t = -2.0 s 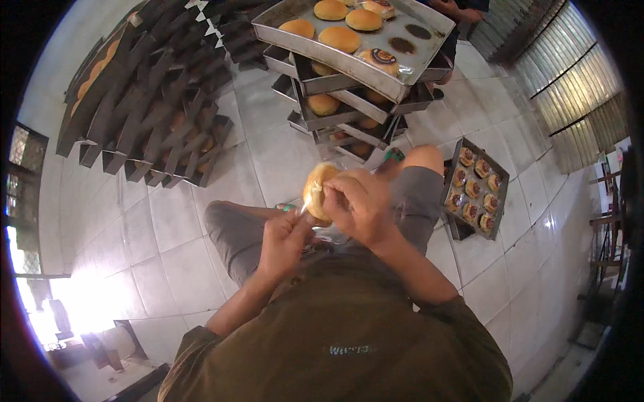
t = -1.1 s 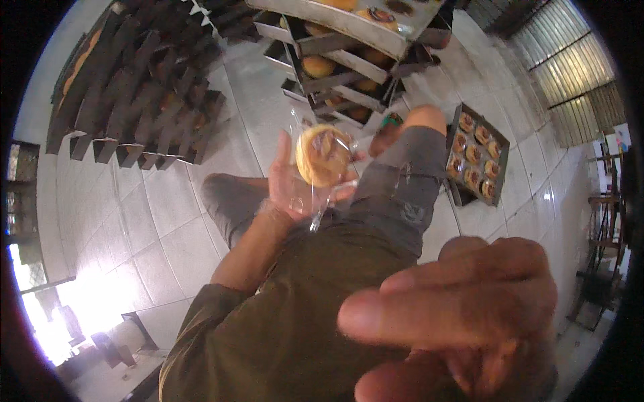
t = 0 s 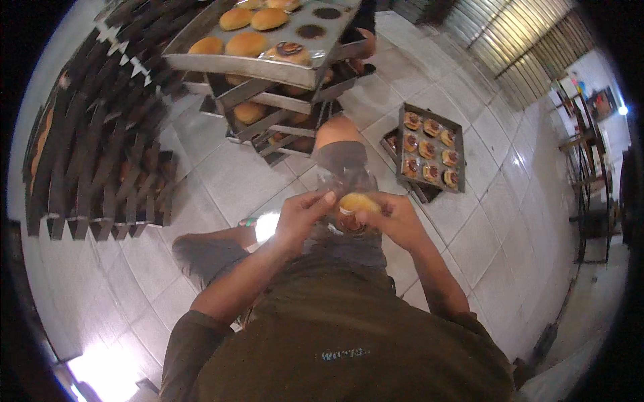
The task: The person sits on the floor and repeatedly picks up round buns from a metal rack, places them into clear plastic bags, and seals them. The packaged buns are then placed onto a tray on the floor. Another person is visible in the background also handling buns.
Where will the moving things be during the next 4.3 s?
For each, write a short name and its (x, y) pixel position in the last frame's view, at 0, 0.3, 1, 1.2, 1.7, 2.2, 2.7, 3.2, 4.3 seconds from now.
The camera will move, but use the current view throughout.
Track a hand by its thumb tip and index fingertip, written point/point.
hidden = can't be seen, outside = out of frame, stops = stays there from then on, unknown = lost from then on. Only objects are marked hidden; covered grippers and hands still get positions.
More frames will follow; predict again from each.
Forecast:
round golden bun: (357, 210) (352, 216) (341, 190) (351, 206) (352, 218) (332, 12) (302, 30) stops
clear plastic bag: (352, 201) (350, 205) (340, 185) (346, 206) (347, 216) (327, 11) (302, 30) stops
round golden bun: (247, 44) (247, 44) (247, 44) (247, 44) (247, 44) (247, 44) (247, 44) (247, 44) (209, 195)
clear plastic bag: hidden hidden hidden hidden hidden hidden (268, 227) (225, 207) (207, 180)
left hand: (326, 196)/(329, 191) (334, 191)/(334, 191) (308, 171)/(308, 174) (312, 216)/(311, 217) (324, 224)/(316, 220) (277, 237)/(275, 229) (291, 262)/(282, 260) (215, 197)/(219, 195) (197, 180)/(211, 174)
right hand: (366, 212)/(363, 193) (371, 193)/(369, 191) (374, 179)/(376, 183) (378, 217)/(381, 222) (357, 221)/(361, 208) (325, 10)/outside (281, 230)/(283, 221) (238, 185)/(246, 179) (225, 203)/(227, 171)

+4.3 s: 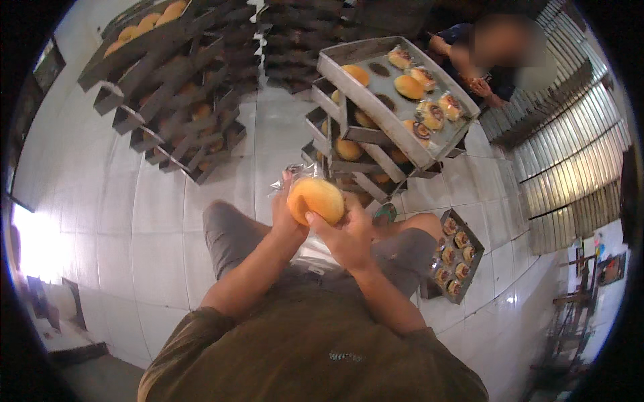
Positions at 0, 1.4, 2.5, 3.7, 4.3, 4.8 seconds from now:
round golden bun: (315, 201) (335, 221) (401, 278) (389, 276) (356, 254) (390, 93)
clear plastic bag: (297, 181) (332, 233) (400, 275) (389, 274) (350, 252) (390, 93)
left hand: (288, 175)/(304, 179) (305, 232)/(318, 239) (360, 235)/(390, 247) (352, 274)/(349, 275) (341, 256)/(339, 253) (305, 264)/(306, 259)
right hand: (321, 215)/(339, 192) (347, 220)/(347, 219) (399, 289)/(410, 262) (396, 295)/(394, 297) (364, 261)/(374, 242) (378, 147)/(382, 133)

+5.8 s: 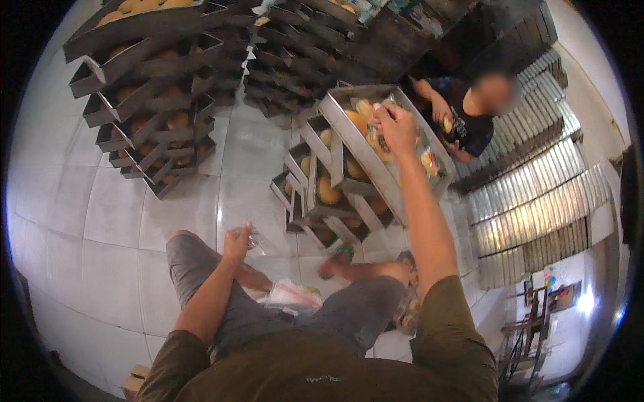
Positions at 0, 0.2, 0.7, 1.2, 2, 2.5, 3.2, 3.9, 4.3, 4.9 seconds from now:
round golden bun: (355, 122) (360, 120) (362, 221) (342, 267) (298, 265) (309, 275) (335, 269) (360, 310) (346, 312) (345, 321)
clear plastic bag: (256, 241) (254, 240) (249, 234) (326, 240) (311, 258) (310, 283) (338, 279) (376, 308) (360, 307) (357, 314)
left hand: (248, 226)/(251, 238) (249, 228)/(251, 242) (233, 221)/(245, 229) (301, 229)/(322, 243) (277, 255)/(300, 252) (289, 276)/(289, 273) (322, 255)/(353, 260) (364, 297)/(355, 292) (358, 290)/(353, 291) (351, 298)/(348, 299)
right hand: (371, 112)/(373, 116) (352, 117)/(360, 123) (388, 209)/(371, 203) (341, 283)/(352, 264) (311, 309)/(315, 285) (336, 273)/(336, 270) (312, 318)/(320, 315) (376, 323)/(375, 313) (394, 300)/(382, 294) (372, 313)/(365, 315)

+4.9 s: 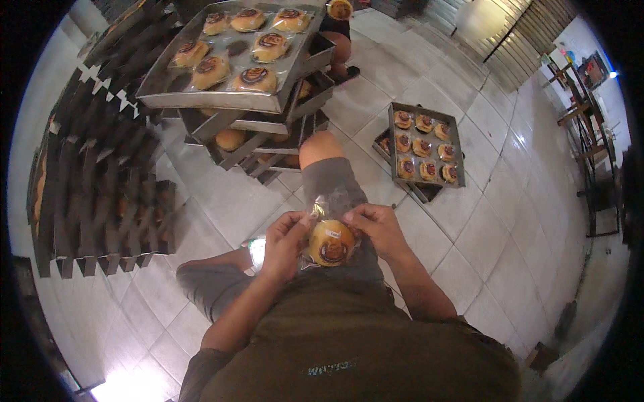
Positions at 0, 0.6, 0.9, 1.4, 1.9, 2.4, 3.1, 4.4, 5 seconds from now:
round golden bun: (269, 46) (269, 46) (269, 46) (269, 46) (269, 46) (269, 46) (269, 46) (470, 152) (451, 159)
clear plastic bag: (269, 46) (269, 46) (269, 46) (269, 46) (269, 46) (269, 46) (269, 46) (470, 152) (451, 159)
round golden bun: (209, 71) (209, 71) (209, 71) (209, 71) (209, 71) (209, 71) (209, 71) (428, 144) (420, 155)
clear plastic bag: (209, 71) (209, 71) (209, 71) (209, 71) (209, 71) (209, 71) (209, 71) (428, 144) (420, 155)
round golden bun: (331, 242) (326, 218) (325, 227) (336, 230) (333, 223) (262, 241) (188, 34) (401, 120) (397, 139)
clear plastic bag: (330, 231) (326, 215) (326, 219) (333, 231) (327, 222) (260, 241) (184, 34) (401, 120) (397, 139)
metal baking tray: (233, 55) (233, 55) (233, 55) (233, 55) (233, 55) (233, 55) (233, 55) (446, 129) (432, 140)
left hand: (307, 220)/(311, 220) (287, 196)/(288, 198) (289, 208)/(288, 207) (309, 252)/(310, 253) (310, 239)/(302, 218) (258, 253)/(250, 232) (194, 252)/(188, 245) (190, 326)/(186, 327) (176, 327)/(167, 323)
right hand: (347, 219)/(345, 223) (361, 190)/(362, 192) (361, 196)/(366, 200) (366, 241)/(367, 243) (327, 227)/(324, 216) (281, 177)/(283, 168) (157, 75)/(159, 51) (464, 190)/(466, 182) (452, 187)/(457, 190)

